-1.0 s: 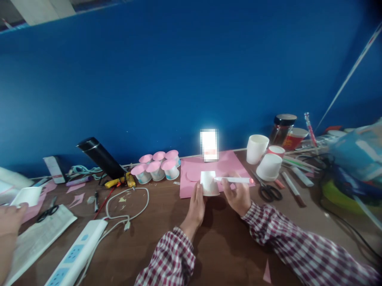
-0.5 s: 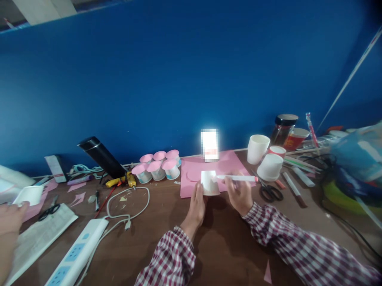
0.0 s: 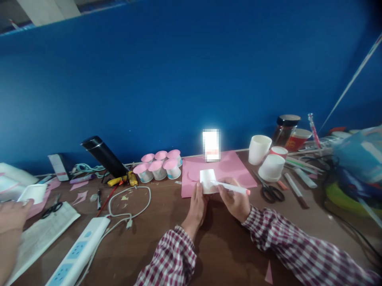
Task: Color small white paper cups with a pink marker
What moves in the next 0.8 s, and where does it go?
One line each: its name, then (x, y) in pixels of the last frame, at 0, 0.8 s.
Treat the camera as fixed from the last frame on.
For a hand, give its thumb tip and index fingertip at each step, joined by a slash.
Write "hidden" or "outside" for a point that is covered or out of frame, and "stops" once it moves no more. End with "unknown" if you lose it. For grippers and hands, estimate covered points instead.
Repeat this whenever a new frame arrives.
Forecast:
left hand: (199, 184)/(205, 178) (205, 190)/(201, 180)

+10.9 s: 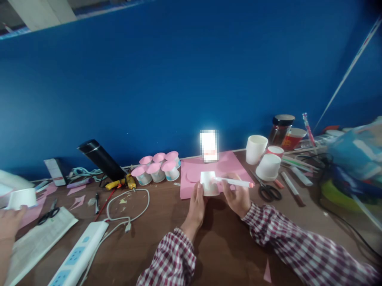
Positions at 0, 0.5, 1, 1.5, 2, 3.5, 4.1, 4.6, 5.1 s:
left hand: (200, 185)/(203, 179) (200, 184)/(204, 179) (201, 184)/(205, 180) (201, 184)/(205, 180) (203, 184)/(207, 179) (208, 187)/(211, 180) stops

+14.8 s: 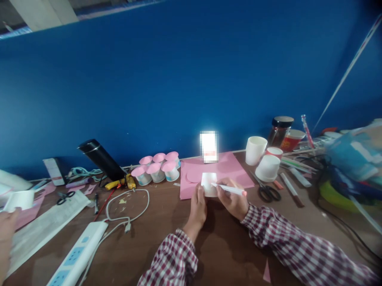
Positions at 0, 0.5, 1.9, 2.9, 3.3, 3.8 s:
small white paper cup: (209, 184) (203, 181) (208, 175) (216, 173) (215, 173) (212, 176)
white marker with pink end: (229, 189) (234, 182) (226, 185) (235, 180) stops
left hand: (203, 185)/(208, 184) (196, 183)/(204, 178) (210, 189)/(203, 177) (201, 185)/(201, 183) (198, 185)/(205, 194) (213, 191)/(210, 185)
right hand: (219, 187)/(217, 187) (223, 177)/(220, 173) (219, 182)/(218, 175) (222, 176)/(225, 171) (221, 178)/(225, 171) (225, 179)/(225, 171)

